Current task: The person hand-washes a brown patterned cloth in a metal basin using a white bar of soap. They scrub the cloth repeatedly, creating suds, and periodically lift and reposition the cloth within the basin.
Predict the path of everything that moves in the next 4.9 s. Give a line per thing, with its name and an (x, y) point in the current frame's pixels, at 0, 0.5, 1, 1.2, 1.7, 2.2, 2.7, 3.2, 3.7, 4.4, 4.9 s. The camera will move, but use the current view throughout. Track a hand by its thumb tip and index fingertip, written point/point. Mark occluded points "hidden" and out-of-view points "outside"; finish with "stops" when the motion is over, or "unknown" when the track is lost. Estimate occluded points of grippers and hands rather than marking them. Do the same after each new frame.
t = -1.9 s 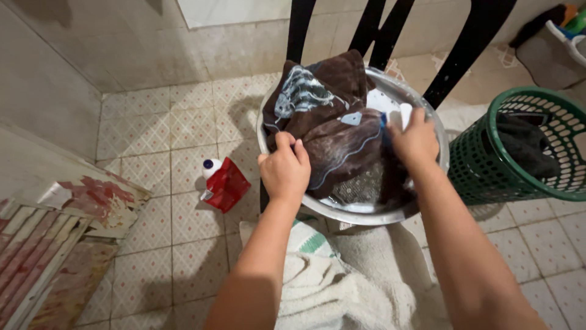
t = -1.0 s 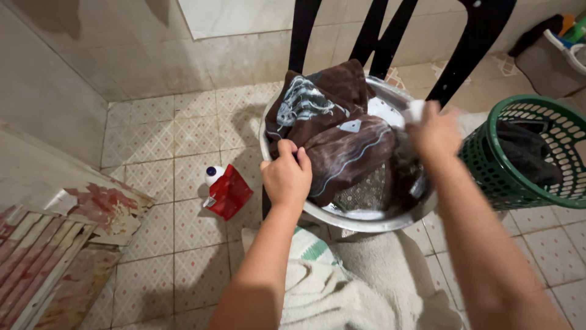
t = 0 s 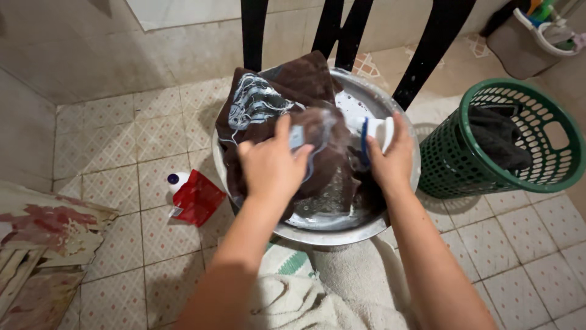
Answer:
brown patterned cloth: (288, 128) (297, 122) (294, 116) (285, 113) (294, 111) (294, 118) (292, 123) (304, 137) (313, 143) (297, 155) (303, 125)
white scrub brush with blue bristles: (377, 136) (363, 121) (327, 117) (317, 122) (305, 141) (355, 143) (389, 146) (411, 147) (371, 134) (304, 125) (291, 141)
left hand: (310, 149)/(291, 127) (298, 146)/(284, 144) (289, 142)/(277, 134) (284, 139)/(274, 137) (286, 137)/(277, 136) (285, 140)/(276, 139) (310, 154)/(295, 136) (375, 202)/(388, 191) (274, 140)/(257, 121) (264, 159)/(250, 153) (260, 159)/(251, 159)
right hand: (369, 138)/(399, 111) (358, 133)/(365, 111) (312, 127)/(329, 100) (309, 130)/(324, 102) (309, 150)/(325, 125) (340, 158)/(359, 136) (377, 150)/(408, 136) (391, 151)/(431, 139) (362, 137)/(386, 121) (301, 144)/(314, 118) (284, 155)/(294, 127)

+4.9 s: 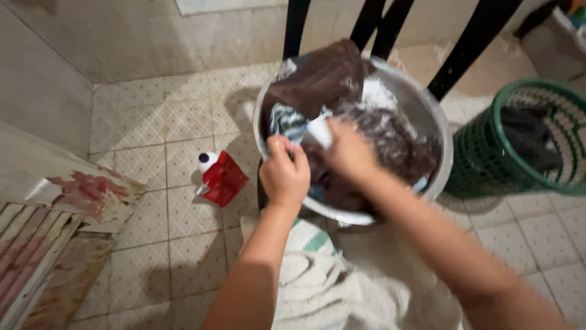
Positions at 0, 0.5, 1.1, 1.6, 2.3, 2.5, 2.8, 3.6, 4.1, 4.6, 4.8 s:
brown patterned cloth: (337, 115) (327, 131) (335, 130) (338, 133) (351, 135) (370, 112) (342, 136) (357, 135) (345, 122) (340, 144) (343, 139)
white scrub brush with blue bristles: (320, 131) (356, 116) (389, 119) (392, 117) (398, 109) (322, 137) (357, 100) (398, 118) (443, 124) (428, 118) (402, 136)
left hand: (293, 145)/(285, 144) (292, 143)/(286, 143) (298, 138)/(283, 112) (323, 153)/(315, 148) (338, 183)/(334, 180) (339, 178)/(335, 175) (338, 181)/(332, 179) (335, 154)/(315, 149) (384, 142)/(384, 143) (397, 219)/(395, 196) (384, 189)/(380, 178)
right hand: (312, 145)/(324, 119) (349, 130)/(362, 106) (377, 123)/(406, 104) (382, 120)/(409, 107) (391, 117)/(406, 91) (338, 140)/(349, 114) (347, 119)/(365, 92) (389, 127)/(412, 98) (433, 127)/(466, 118) (406, 136)/(437, 112) (386, 149)/(415, 111)

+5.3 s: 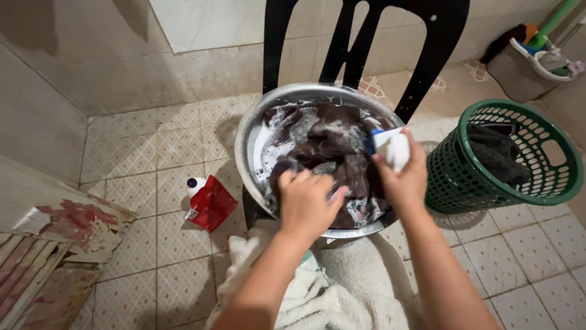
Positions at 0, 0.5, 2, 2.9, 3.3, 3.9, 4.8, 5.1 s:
brown patterned cloth: (328, 151) (329, 157) (329, 158) (347, 137) (332, 153) (345, 162) (340, 167) (356, 138)
white scrub brush with blue bristles: (391, 148) (366, 158) (368, 154) (431, 173) (401, 142) (408, 153) (392, 135) (326, 157)
left hand: (344, 187)/(331, 186) (328, 198)/(315, 207) (317, 144)/(319, 117) (377, 176)/(396, 155) (389, 198)/(384, 187) (329, 129)/(320, 123) (313, 187)/(307, 182) (310, 178)/(304, 177)
right hand: (376, 155)/(406, 129) (360, 168)/(370, 139) (358, 163)/(383, 134) (422, 179)/(442, 164) (394, 147)/(425, 134) (392, 154)/(425, 145) (385, 143)/(397, 118) (335, 168)/(329, 133)

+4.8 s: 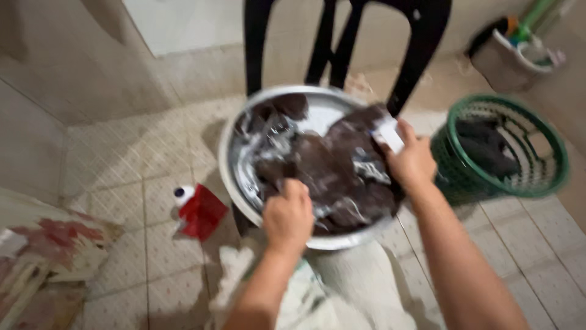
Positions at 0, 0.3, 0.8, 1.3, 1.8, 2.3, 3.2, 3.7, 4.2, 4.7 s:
brown patterned cloth: (334, 170) (350, 139) (323, 162) (328, 158) (332, 160) (355, 140) (325, 165) (325, 165) (347, 147) (347, 147)
white scrub brush with blue bristles: (387, 134) (319, 159) (352, 151) (374, 137) (379, 131) (335, 153) (333, 134) (333, 136) (315, 163) (316, 168)
right hand: (380, 143)/(392, 116) (330, 171)/(321, 135) (343, 162)/(358, 132) (367, 145)/(376, 118) (368, 144)/(382, 116) (331, 164)/(353, 147) (326, 145)/(342, 128) (323, 145)/(346, 135) (314, 173)/(326, 145) (311, 185)/(322, 149)

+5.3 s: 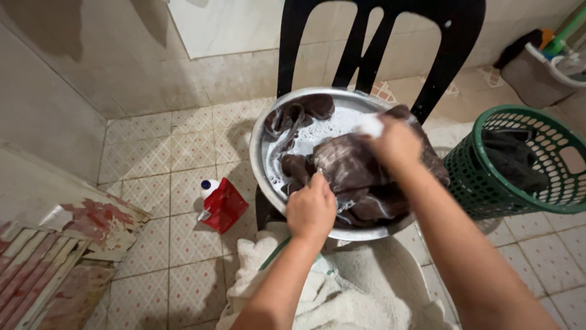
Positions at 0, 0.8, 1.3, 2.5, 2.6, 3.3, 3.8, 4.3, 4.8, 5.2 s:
brown patterned cloth: (353, 165) (369, 151) (371, 143) (349, 165) (349, 167) (331, 157) (332, 175) (368, 159) (331, 161) (334, 167)
white scrub brush with blue bristles: (369, 126) (344, 166) (350, 159) (400, 158) (398, 156) (399, 138) (351, 151) (421, 103) (363, 152) (377, 165)
left hand: (327, 184)/(323, 186) (328, 183)/(324, 184) (331, 182)/(324, 187) (330, 141)/(317, 146) (335, 134)/(323, 135) (394, 192)/(391, 183) (308, 163)/(314, 150) (344, 154)/(368, 127) (351, 191)/(352, 181) (301, 157)/(277, 156)
right hand: (362, 136)/(383, 119) (335, 181)/(354, 153) (340, 172)/(358, 147) (393, 170)/(418, 148) (394, 170)/(415, 145) (385, 153)/(405, 138) (339, 165)/(370, 138) (408, 114)/(424, 108) (354, 170)/(376, 133) (368, 175)/(391, 146)

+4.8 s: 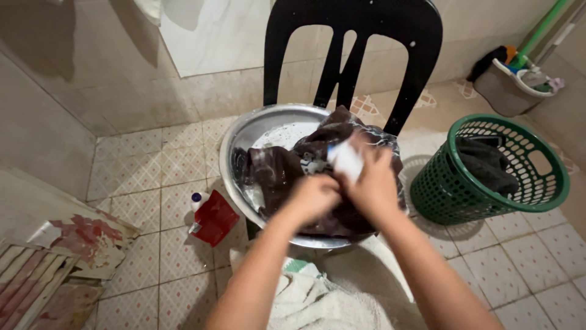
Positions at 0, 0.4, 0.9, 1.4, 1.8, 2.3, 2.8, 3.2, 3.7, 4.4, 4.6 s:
brown patterned cloth: (316, 170) (323, 176) (323, 177) (344, 162) (377, 146) (364, 149) (359, 159) (361, 152) (366, 159) (342, 168) (341, 166)
white scrub brush with blue bristles: (345, 159) (359, 172) (366, 161) (423, 114) (333, 136) (352, 167) (332, 173) (332, 163) (319, 163) (406, 139) (405, 149)
left hand: (336, 198)/(338, 188) (290, 167)/(267, 166) (281, 151)/(285, 149) (315, 152)/(296, 147) (319, 166)/(302, 158) (321, 182)/(309, 175) (322, 184)/(314, 190) (322, 184)/(313, 187) (314, 191)/(310, 190) (337, 174)/(325, 156) (332, 173)/(323, 174)
right hand: (338, 177)/(356, 141) (351, 181)/(370, 153) (356, 176)/(384, 150) (409, 125)/(442, 98) (331, 155)/(353, 133) (357, 179)/(369, 160) (344, 178)/(349, 159) (339, 174)/(343, 156) (323, 172)/(335, 149) (396, 143)/(422, 126) (388, 148)/(405, 141)

